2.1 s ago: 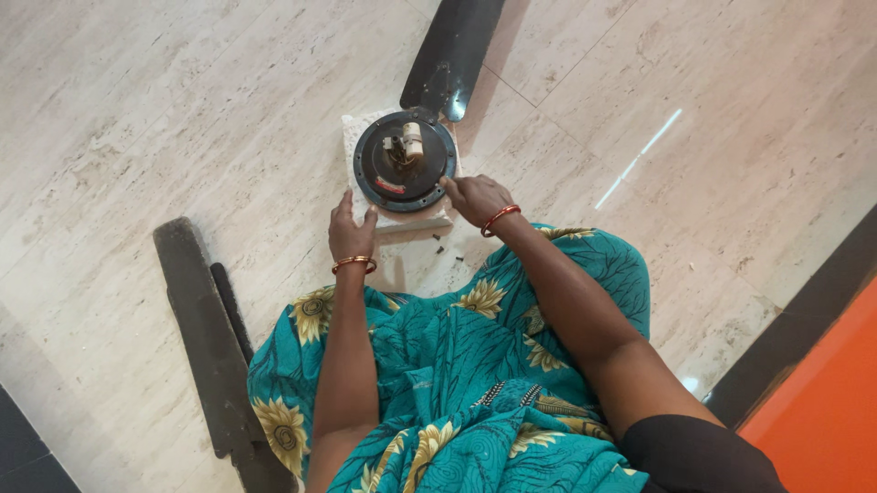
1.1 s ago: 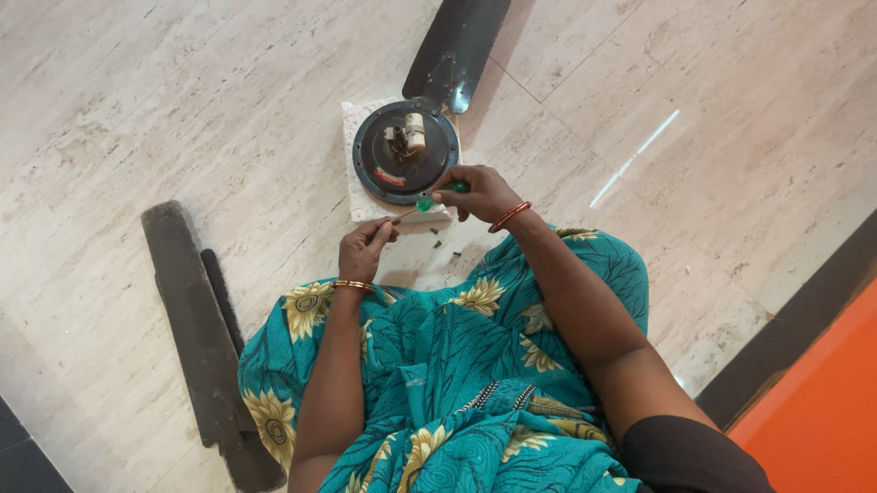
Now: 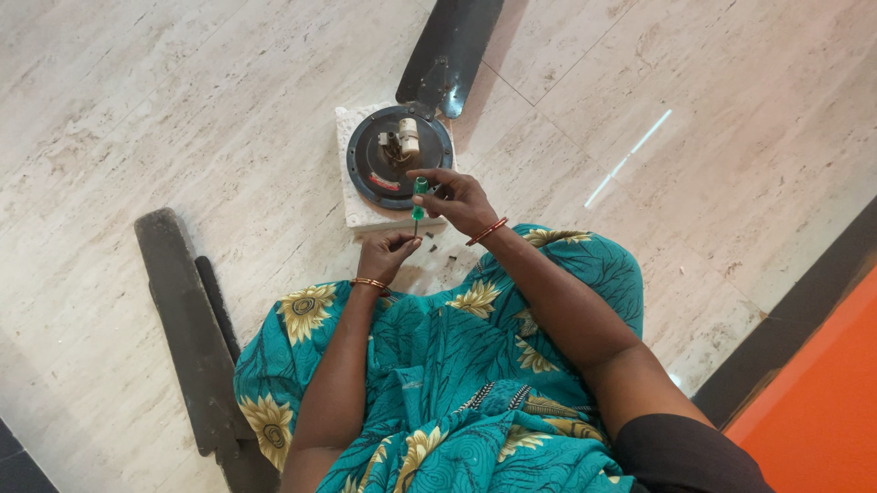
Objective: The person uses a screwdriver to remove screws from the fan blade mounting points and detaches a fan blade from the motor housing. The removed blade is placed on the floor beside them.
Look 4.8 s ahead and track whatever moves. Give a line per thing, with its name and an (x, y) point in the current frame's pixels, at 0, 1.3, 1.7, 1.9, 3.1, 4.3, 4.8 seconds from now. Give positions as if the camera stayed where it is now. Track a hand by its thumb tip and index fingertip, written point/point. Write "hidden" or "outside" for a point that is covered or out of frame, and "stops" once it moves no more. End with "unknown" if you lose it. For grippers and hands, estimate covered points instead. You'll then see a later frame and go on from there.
right hand: (416, 201)/(412, 176) (411, 206)/(407, 178) (409, 208)/(405, 181) (408, 208)/(404, 181) (406, 212)/(402, 185) (405, 215)/(400, 188) (409, 206)/(408, 177)

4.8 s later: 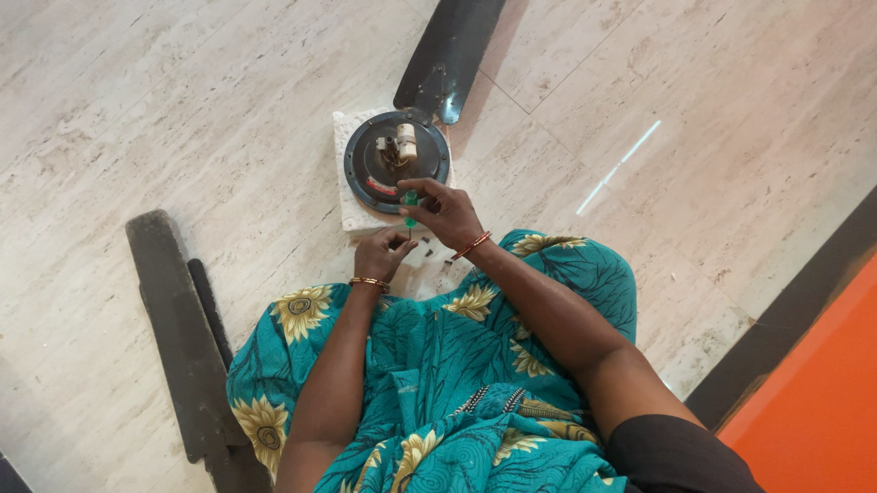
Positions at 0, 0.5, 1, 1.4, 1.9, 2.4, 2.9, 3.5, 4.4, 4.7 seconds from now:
green-handled screwdriver: (410, 218) (474, 114) (449, 111) (448, 114) (443, 114) (433, 114) (436, 112) (433, 113) (444, 113) (445, 115)
left hand: (416, 244)/(407, 242) (387, 226)/(373, 219) (393, 228)/(380, 222) stops
right hand: (404, 210)/(403, 183) (490, 105)/(493, 89) (466, 107)/(452, 92) (462, 109)/(452, 96) (438, 113)/(442, 106) (440, 113)/(428, 102) (446, 102)/(429, 81) (439, 95)/(423, 91) (445, 100)/(450, 91) (439, 102)/(450, 95)

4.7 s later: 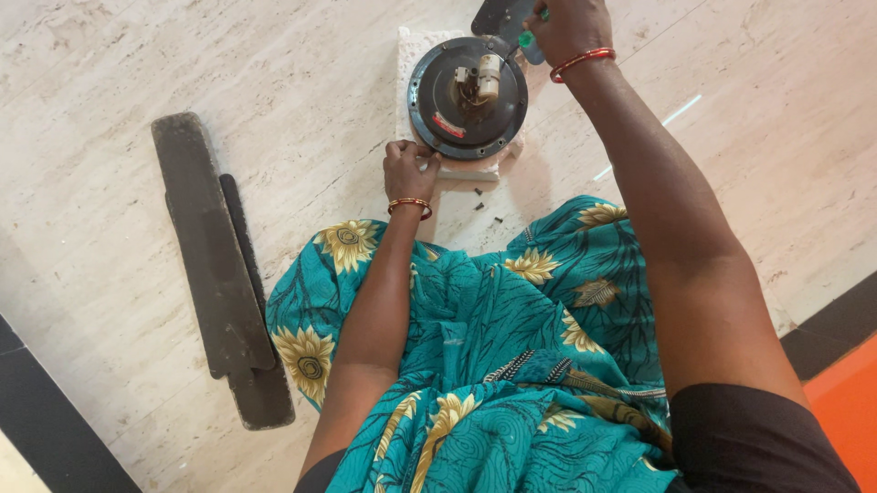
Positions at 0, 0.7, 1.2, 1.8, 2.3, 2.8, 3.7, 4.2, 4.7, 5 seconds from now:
right hand: (523, 22)/(538, 15) (529, 38)/(518, 32) (535, 9)/(537, 10) (525, 20)/(520, 6) (520, 16)/(524, 9) (513, 7)/(523, 5) (528, 25)/(513, 14) (530, 43)/(516, 40) (523, 18)/outside (535, 27)/(523, 16)

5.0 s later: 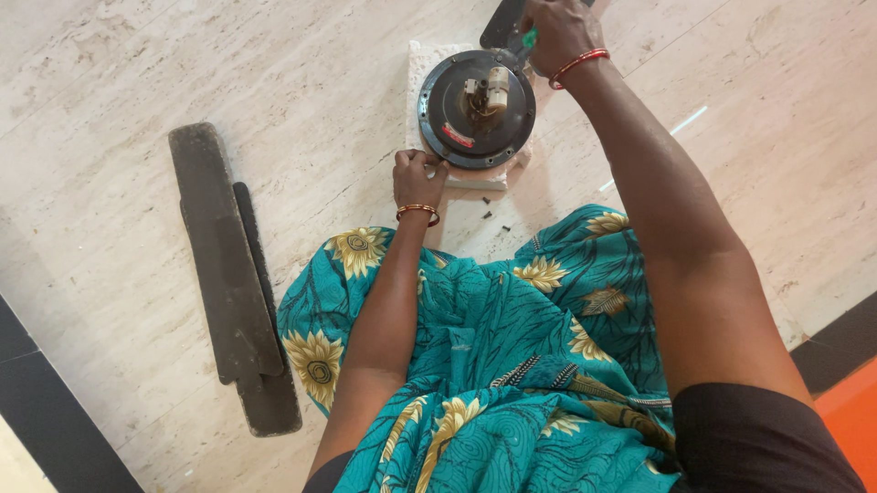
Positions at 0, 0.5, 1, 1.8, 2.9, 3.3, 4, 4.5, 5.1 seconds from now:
green-handled screwdriver: (529, 40) (547, 55) (549, 61) (546, 58) (535, 60) (526, 57) (521, 61) (523, 51) (538, 49)
right hand: (541, 38)/(530, 27) (558, 55)/(566, 36) (565, 63)/(573, 45) (560, 59)/(561, 42) (541, 57)/(544, 32) (534, 41)/(539, 32) (518, 23)/(529, 7) (535, 47)/(523, 32) (548, 36)/(547, 1)

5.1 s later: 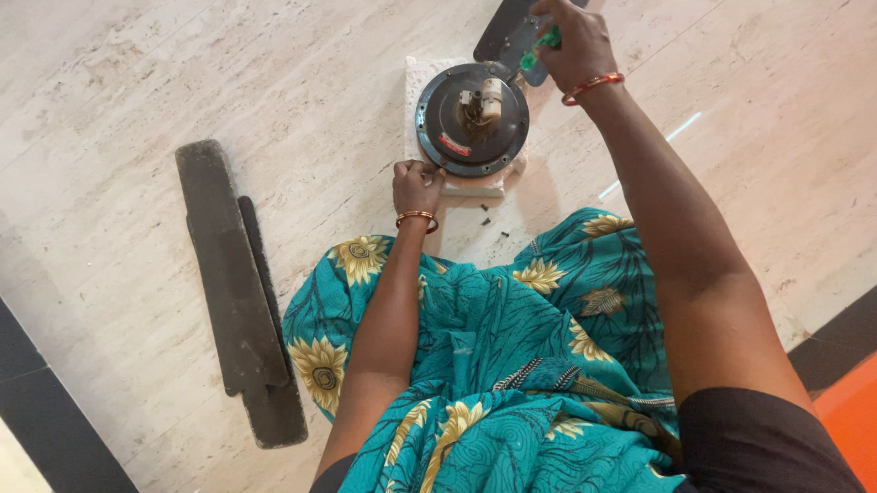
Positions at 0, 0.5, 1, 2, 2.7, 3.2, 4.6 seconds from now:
green-handled screwdriver: (530, 59) (551, 159) (563, 137) stops
left hand: (444, 172)/(434, 174) (429, 164)/(420, 164) (473, 104)/(459, 81) (512, 67)/(514, 68) (517, 58)/(511, 45) (516, 61)/(513, 51) (514, 61)/(513, 56)
right hand: (540, 46)/(537, 13) (565, 142)/(574, 119) (586, 106)/(589, 94) (588, 105)/(587, 95) (587, 107)/(585, 100) stops

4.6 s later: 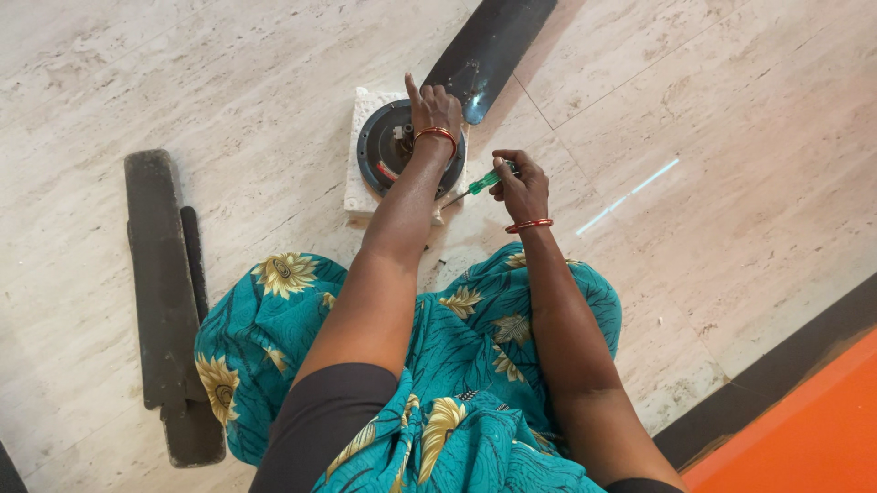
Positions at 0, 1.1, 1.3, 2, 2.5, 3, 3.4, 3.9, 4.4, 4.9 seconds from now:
green-handled screwdriver: (478, 186) (481, 188) (480, 187) (481, 185) (478, 187) (469, 193) (476, 191) (475, 191) (447, 148) (420, 131)
left hand: (442, 113)/(443, 109) (450, 107)/(446, 99) (453, 104)/(446, 91) (446, 101)/(442, 90) (432, 249)/(422, 242) (388, 255)/(390, 249) (385, 267)/(383, 247) (354, 258)/(343, 241) (347, 241)/(337, 224) (347, 242)/(336, 226)
right hand: (497, 158)/(494, 155) (498, 157)/(496, 155) (498, 158)/(495, 156) (498, 156)/(496, 155) (496, 160)/(497, 157) (486, 176)/(489, 175) (485, 195)/(495, 195) (483, 193)/(490, 188) (456, 151)/(460, 144) (428, 132)/(426, 124)

